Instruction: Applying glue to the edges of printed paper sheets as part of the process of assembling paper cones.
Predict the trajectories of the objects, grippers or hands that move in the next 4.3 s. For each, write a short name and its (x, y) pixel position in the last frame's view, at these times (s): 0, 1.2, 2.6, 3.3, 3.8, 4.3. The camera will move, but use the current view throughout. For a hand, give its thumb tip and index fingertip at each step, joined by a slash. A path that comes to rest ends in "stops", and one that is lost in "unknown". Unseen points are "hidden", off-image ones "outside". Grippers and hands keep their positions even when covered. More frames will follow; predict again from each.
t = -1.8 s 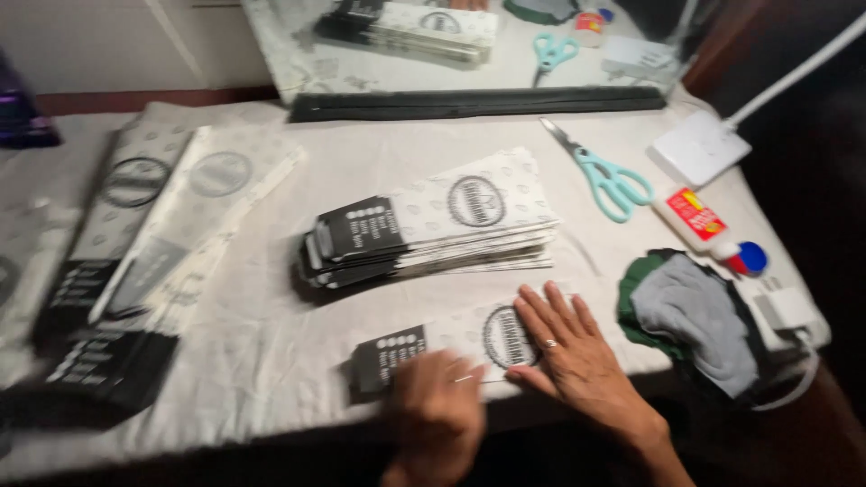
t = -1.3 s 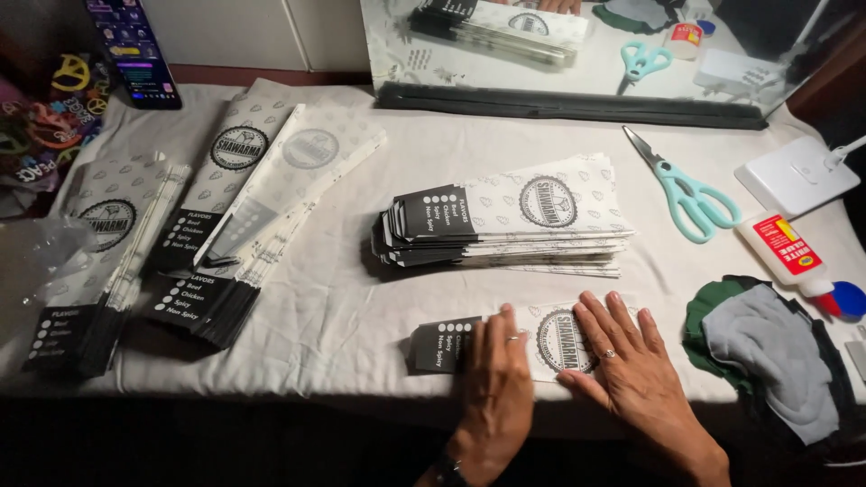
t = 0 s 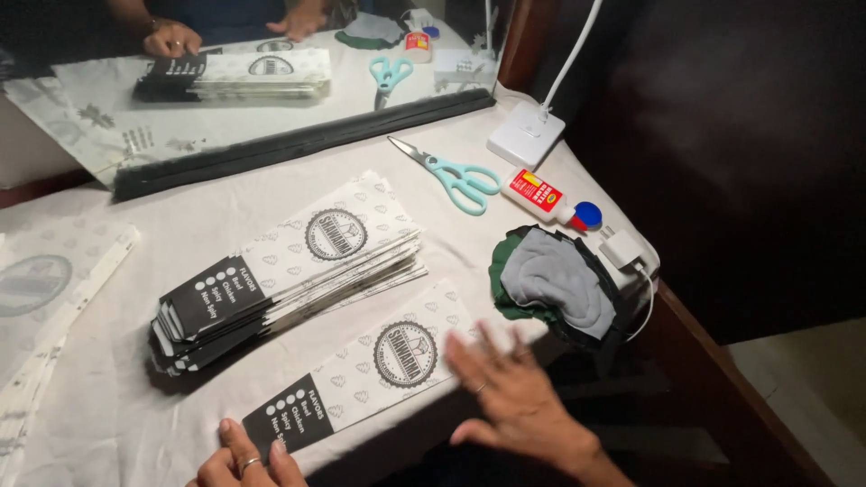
white glue bottle with red nozzle: (540, 195) (539, 343) (506, 362) (510, 376) (518, 373) (469, 451)
left hand: (276, 445)/(224, 422) (326, 391)/(316, 395) (462, 423)/(440, 391) (448, 409)/(431, 433) (473, 410)/(453, 392) (487, 448)/(479, 404)
right hand: (447, 439)/(444, 352) (521, 354)/(540, 341) (519, 355)/(510, 345) (517, 387)/(503, 373) (542, 370)/(527, 347) unknown

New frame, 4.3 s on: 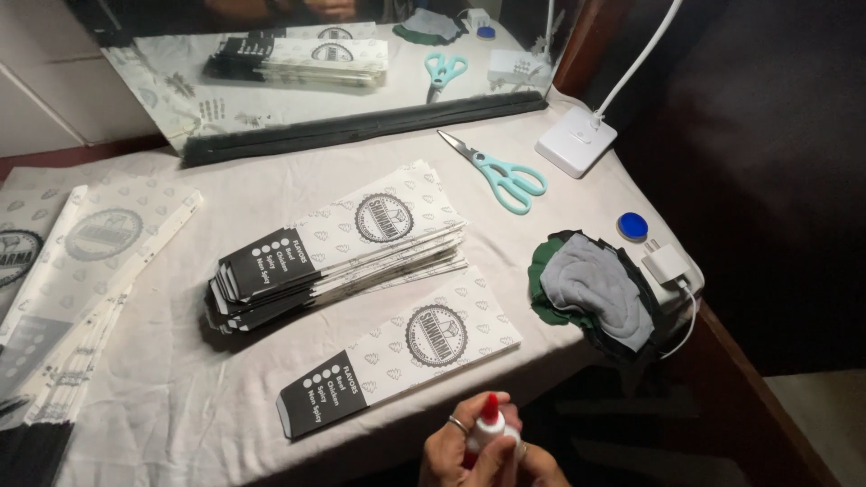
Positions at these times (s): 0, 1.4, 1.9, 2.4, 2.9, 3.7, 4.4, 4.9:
white glue bottle with red nozzle: (492, 440) (479, 454) (473, 456) (478, 459) (473, 453) (493, 457) outside (490, 482)
left hand: (510, 441)/(502, 397) (486, 459)/(485, 373) (483, 454)/(476, 377) (503, 460)/(478, 382) (494, 450)/(467, 383) (512, 462)/(487, 384) outside outside/(510, 421)

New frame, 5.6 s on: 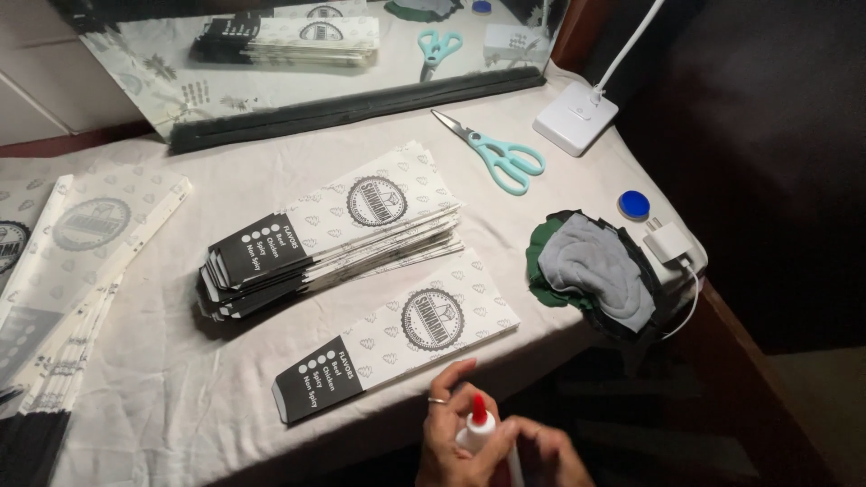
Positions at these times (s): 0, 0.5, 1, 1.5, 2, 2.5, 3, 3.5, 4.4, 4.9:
white glue bottle with red nozzle: (484, 444) (625, 385) (545, 339) (558, 327) (556, 326) (436, 366) (358, 392) (404, 439) (506, 374) (548, 355)
printed shawarma paper wrapper: (395, 338) (388, 337) (389, 337) (393, 341) (390, 340) (383, 338) (373, 340) (384, 345) (380, 347) (355, 360)
left hand: (516, 430)/(476, 362) (411, 383)/(396, 364) (357, 362)/(349, 365) (361, 355)/(347, 362) (360, 352)/(345, 359) (357, 340)/(347, 348) (350, 348)/(345, 354) (354, 404)/(358, 394) (301, 447)/(326, 410) (392, 410)/(394, 374)
right hand: (553, 442)/(509, 460) (647, 412)/(642, 382) (535, 355)/(567, 334) (551, 335)/(578, 320) (546, 336)/(571, 325) (432, 382)/(458, 361) (365, 406)/(388, 375) (411, 450)/(408, 393) (508, 374)/(502, 330) (553, 351)/(542, 314)

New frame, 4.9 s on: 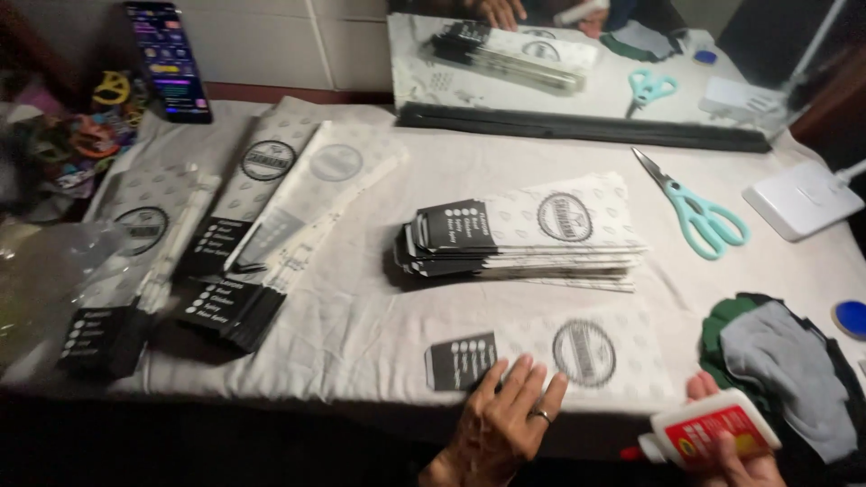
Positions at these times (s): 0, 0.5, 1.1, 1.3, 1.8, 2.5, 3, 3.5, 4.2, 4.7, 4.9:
white glue bottle with red nozzle: (708, 433) (713, 434) (708, 424) (717, 424) (756, 408) (784, 387) (746, 441) (764, 388) (780, 371) stops
printed shawarma paper wrapper: (541, 352) (344, 286) (425, 274) stops
printed shawarma paper wrapper: hidden hidden (528, 212) (537, 223) (563, 235) (610, 224) (591, 347) (587, 336) (580, 332) stops
stack of folded shawarma wrappers: (518, 233) (518, 233) (522, 224) (533, 231) (561, 241) (608, 230) stops
gray and green cloth bundle: (782, 368) (782, 368) (782, 368) (782, 368) (782, 368) (837, 343) (836, 353) stops
left hand: (554, 411)/(561, 380) (314, 291)/(319, 277) (488, 276)/(497, 190) (494, 275)/(503, 202) (518, 269)/(542, 199) (581, 249)/(584, 238) (569, 374)/(571, 364) (560, 367)/(563, 361) (515, 360)/(532, 356) (524, 359)/(532, 356) (531, 361)/(548, 362)
right hand: (721, 431)/(708, 388) (726, 436)/(725, 391) (714, 430)/(718, 388) (723, 428)/(718, 387) (765, 406)/(751, 366) (807, 384)/(785, 347) (774, 444)/(733, 397) (755, 383)/(779, 358) (683, 392)/(673, 377) (676, 387)/(674, 380) (658, 382)/(665, 384)

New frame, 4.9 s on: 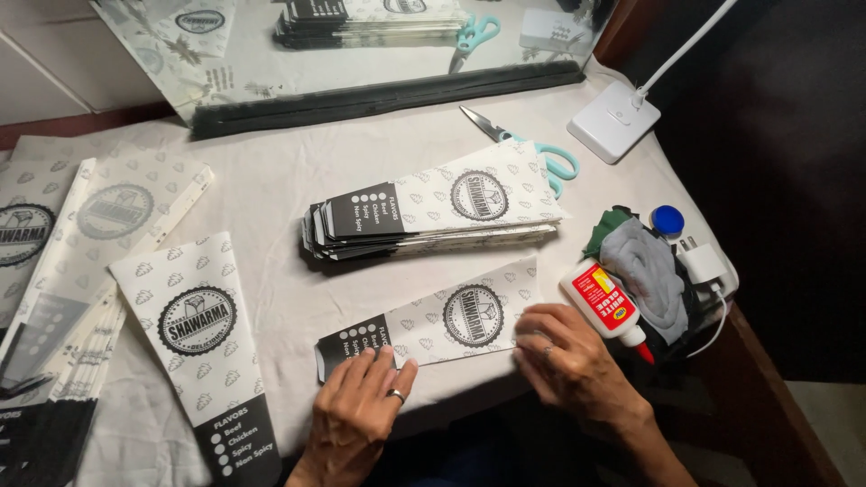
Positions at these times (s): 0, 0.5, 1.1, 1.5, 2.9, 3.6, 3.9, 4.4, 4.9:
white glue bottle with red nozzle: (605, 303) (605, 303) (605, 303) (605, 303) (605, 303) (605, 303) (605, 303) (598, 293) (638, 315)
left hand: (396, 365)/(412, 360) (386, 363)/(388, 364) (390, 365)/(388, 375) (465, 321)/(431, 290) (358, 371)/(368, 361) (368, 357)/(333, 327) (373, 364)/(333, 328) (410, 367)/(404, 343) (393, 327)/(387, 325)
right hand: (511, 347)/(517, 346) (478, 356)/(473, 302) (482, 356)/(477, 287) (484, 355)/(477, 281) (449, 348)/(449, 281) (487, 313)/(520, 247) (472, 389)/(487, 317) (578, 318)/(621, 281) (621, 328)/(647, 305)

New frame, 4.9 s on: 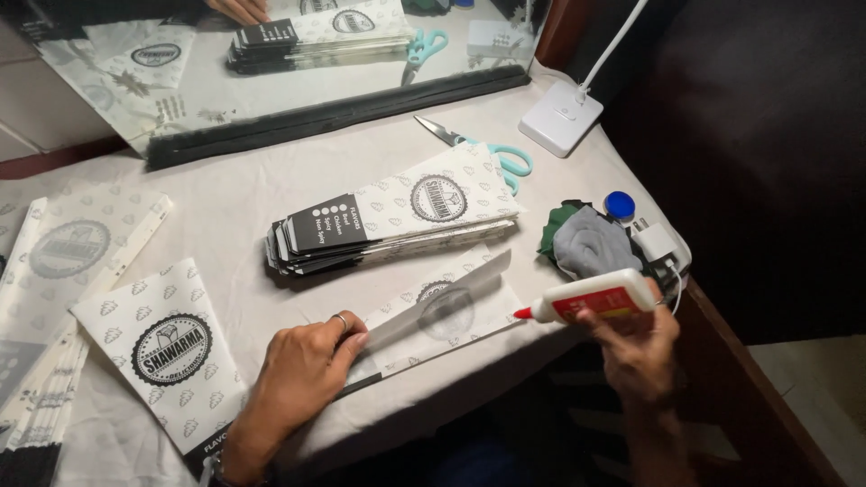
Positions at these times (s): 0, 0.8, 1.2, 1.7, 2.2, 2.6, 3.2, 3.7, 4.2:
white glue bottle with red nozzle: (595, 299) (589, 298) (459, 345) (431, 354) (447, 393) (518, 365) (550, 270) stops
printed shawarma paper wrapper: (410, 322) (410, 320) (407, 320) (407, 316) (409, 327) (408, 330) (390, 336) (204, 363) (221, 380)
printed shawarma paper wrapper: hidden hidden hidden hidden (398, 208) (398, 208) (398, 208) (397, 213) (394, 336)
left hand: (365, 338)/(359, 337) (360, 334)/(354, 338) (360, 326)/(354, 331) (367, 347)/(360, 344) (378, 379)/(382, 372) (377, 407)/(382, 372) (422, 406)/(402, 354) (159, 390)/(148, 394) (349, 394)/(362, 370)
right hand: (583, 314)/(606, 289) (572, 309)/(597, 294) (449, 359)/(476, 342) (429, 358)/(443, 342) (450, 397)/(443, 343) (531, 359)/(526, 316) (553, 273)/(571, 235) (446, 234)/(433, 226) (480, 351)/(470, 340)

